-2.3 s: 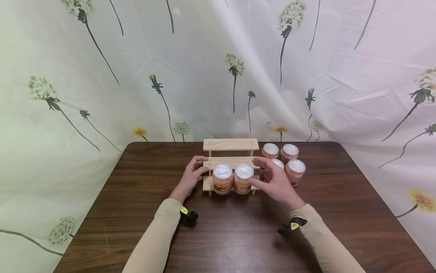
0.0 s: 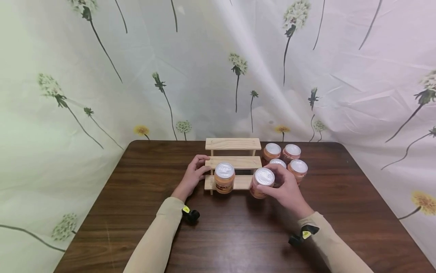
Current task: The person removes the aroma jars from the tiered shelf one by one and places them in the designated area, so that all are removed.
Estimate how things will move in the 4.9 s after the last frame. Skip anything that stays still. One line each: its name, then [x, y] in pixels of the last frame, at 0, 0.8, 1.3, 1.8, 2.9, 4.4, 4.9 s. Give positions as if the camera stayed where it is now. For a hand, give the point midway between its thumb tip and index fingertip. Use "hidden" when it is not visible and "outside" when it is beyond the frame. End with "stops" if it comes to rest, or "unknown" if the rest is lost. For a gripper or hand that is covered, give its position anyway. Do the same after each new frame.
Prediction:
orange aroma jar with silver lid: [262, 184] [277, 189] [278, 193] [278, 192] stops
right hand: [252, 177] [266, 182] [268, 186] [269, 185] [271, 184] [236, 171] [224, 170]

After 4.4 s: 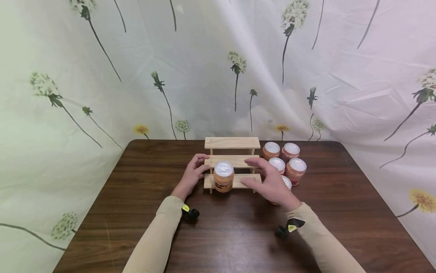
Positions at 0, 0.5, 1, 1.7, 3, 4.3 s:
orange aroma jar with silver lid: [223, 177] [223, 177] [224, 177] [224, 177] [240, 179] [297, 168]
right hand: [235, 170] [223, 169] [217, 171] [212, 171] [230, 172] [289, 161]

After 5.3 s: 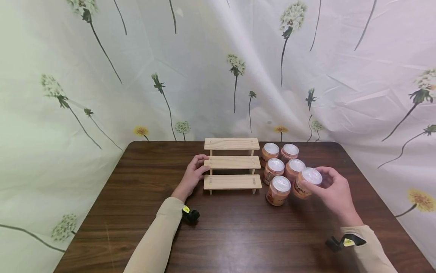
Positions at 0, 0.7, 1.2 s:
orange aroma jar with silver lid: [307, 184] [300, 192] [300, 191]
right hand: [299, 176] [291, 185] [291, 185]

